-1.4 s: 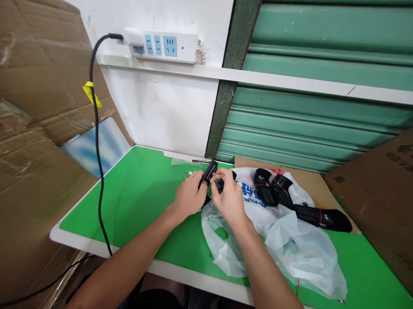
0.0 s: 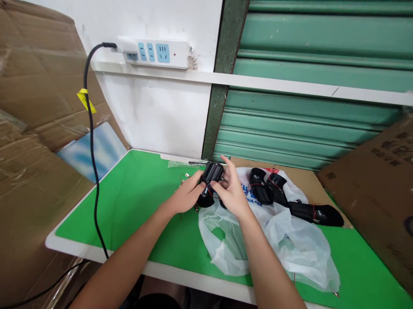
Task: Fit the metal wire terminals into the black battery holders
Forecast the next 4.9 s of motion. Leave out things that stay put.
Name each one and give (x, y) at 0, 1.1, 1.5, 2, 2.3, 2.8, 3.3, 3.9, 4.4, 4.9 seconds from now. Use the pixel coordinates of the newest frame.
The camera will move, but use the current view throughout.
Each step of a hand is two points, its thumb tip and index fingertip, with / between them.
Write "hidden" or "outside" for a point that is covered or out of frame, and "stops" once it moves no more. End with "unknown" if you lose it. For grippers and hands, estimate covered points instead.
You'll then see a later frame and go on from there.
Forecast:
black battery holder with red band: (209, 182) (208, 182) (208, 182) (197, 175) (169, 158) (176, 160) (186, 166) (181, 168) (187, 176) (188, 179)
thin wire with metal terminal: hidden hidden hidden hidden hidden hidden (210, 186) (229, 172) (230, 171) (211, 176)
left hand: (205, 180)/(210, 180) (204, 183)/(206, 183) (204, 183)/(206, 182) (193, 168)/(201, 169) (166, 156)/(174, 151) (174, 159)/(181, 156) (187, 165)/(187, 161) (183, 166)/(193, 164) (185, 169)/(204, 165) (188, 166)/(207, 170)
right hand: (214, 181)/(220, 157) (208, 187)/(209, 164) (206, 186)/(209, 163) (214, 175)/(219, 160) (210, 182)/(207, 173) (198, 200)/(196, 204) (210, 178)/(210, 181) (227, 176)/(230, 165) (228, 175)/(228, 166) (213, 175)/(210, 175)

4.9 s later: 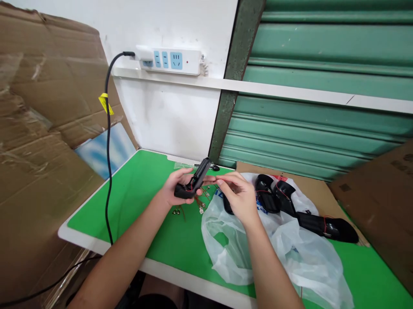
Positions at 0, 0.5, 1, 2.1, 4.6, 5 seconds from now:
black battery holder with red band: (194, 181) (205, 187) (205, 187) (206, 188) hidden hidden
black battery holder with red band: (228, 201) (228, 201) (228, 201) (228, 201) (228, 201) (239, 199)
thin wire with metal terminal: (216, 179) (209, 188) (206, 187) hidden hidden hidden
left hand: (194, 169)/(212, 173) (209, 178)/(211, 185) (209, 178)/(209, 185) (213, 190)/(215, 174) unknown
right hand: (218, 179)/(216, 178) (215, 183)/(212, 186) (213, 185)/(210, 187) (211, 192)/(213, 170) (239, 181)/(239, 175) (221, 195)/(238, 173)

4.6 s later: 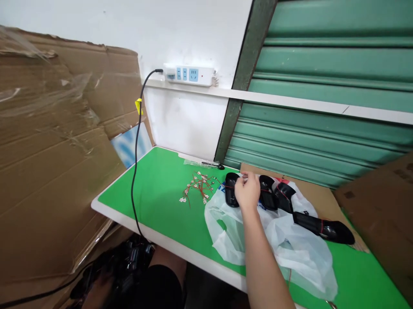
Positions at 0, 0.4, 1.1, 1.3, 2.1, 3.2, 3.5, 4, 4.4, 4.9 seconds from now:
black battery holder with red band: (231, 190) (233, 184) (215, 174) (214, 176) (227, 181) (223, 176) stops
right hand: (241, 177)/(241, 173) (224, 189)/(241, 171) (218, 187)/(216, 164) (221, 186)/(217, 162) (235, 174)/(235, 174) (228, 182)/(230, 165) (228, 181)/(231, 167) (227, 181)/(225, 172) (226, 181)/(221, 181) (225, 183)/(219, 184)

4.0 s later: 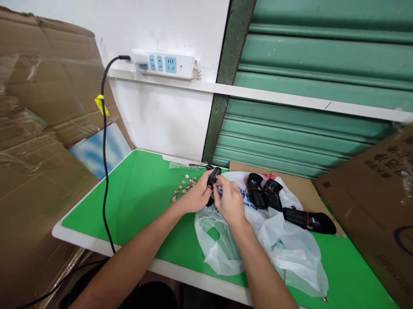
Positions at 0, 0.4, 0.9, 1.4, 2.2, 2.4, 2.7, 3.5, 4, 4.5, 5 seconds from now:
black battery holder with red band: (212, 183) (212, 179) (213, 181) (210, 182) (214, 187) (214, 187) (214, 187) (215, 187) (215, 187) (184, 163) (186, 165)
thin wire with spring terminal: hidden hidden hidden (217, 199) (214, 210) (213, 210) (213, 209) (213, 209) (213, 211) (197, 173) (200, 174)
left hand: (210, 186)/(217, 170) (209, 187)/(214, 169) (211, 188)/(216, 173) (206, 183)/(212, 167) (212, 185)/(220, 173) (212, 185)/(220, 173) (212, 186)/(219, 173) (211, 186)/(218, 174) (212, 189)/(220, 174) (182, 159)/(188, 156) (186, 163)/(191, 158)
right hand: (216, 186)/(213, 177) (215, 186)/(210, 186) (214, 187)/(208, 189) (221, 183)/(228, 168) (214, 189)/(219, 167) (214, 189)/(219, 168) (214, 189)/(219, 169) (213, 188)/(219, 170) (212, 188)/(219, 169) (212, 188)/(208, 180) (197, 202)/(196, 203)

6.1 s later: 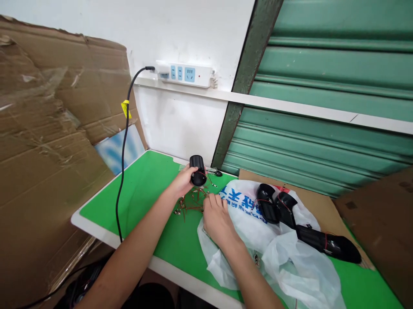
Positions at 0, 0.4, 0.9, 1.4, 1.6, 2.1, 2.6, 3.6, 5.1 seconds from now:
black battery holder with red band: (197, 171) (198, 171) (203, 178) (222, 200) (218, 197) stops
thin wire with spring terminal: (211, 180) (210, 181) (217, 199) (226, 225) (223, 222) (225, 218) (227, 219) (227, 217) (221, 213)
red wire with metal terminal: hidden (203, 208) (239, 186) (243, 187) (241, 185) (229, 188) (223, 190) (217, 193) hidden
left hand: (199, 169)/(201, 165) (200, 169)/(200, 164) (207, 177)/(212, 174) (224, 199)/(233, 199) (221, 196)/(231, 195) (220, 186)/(226, 193) (221, 188)/(224, 192) (218, 193)/(222, 187) (223, 197)/(226, 180)
right hand: (210, 210)/(203, 207) (209, 201)/(202, 203) (241, 185)/(237, 188) (247, 183)/(244, 186) (244, 184)/(241, 185) (230, 189)/(228, 191) (225, 190)/(223, 192) (221, 192)/(217, 192) (219, 196)/(221, 187)

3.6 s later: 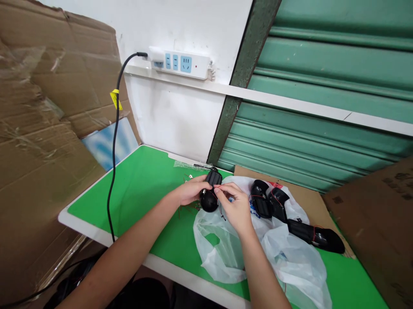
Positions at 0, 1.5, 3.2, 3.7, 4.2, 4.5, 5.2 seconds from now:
black battery holder with red band: (261, 198) (261, 198) (261, 198) (267, 196) (251, 184) (234, 184) (218, 177)

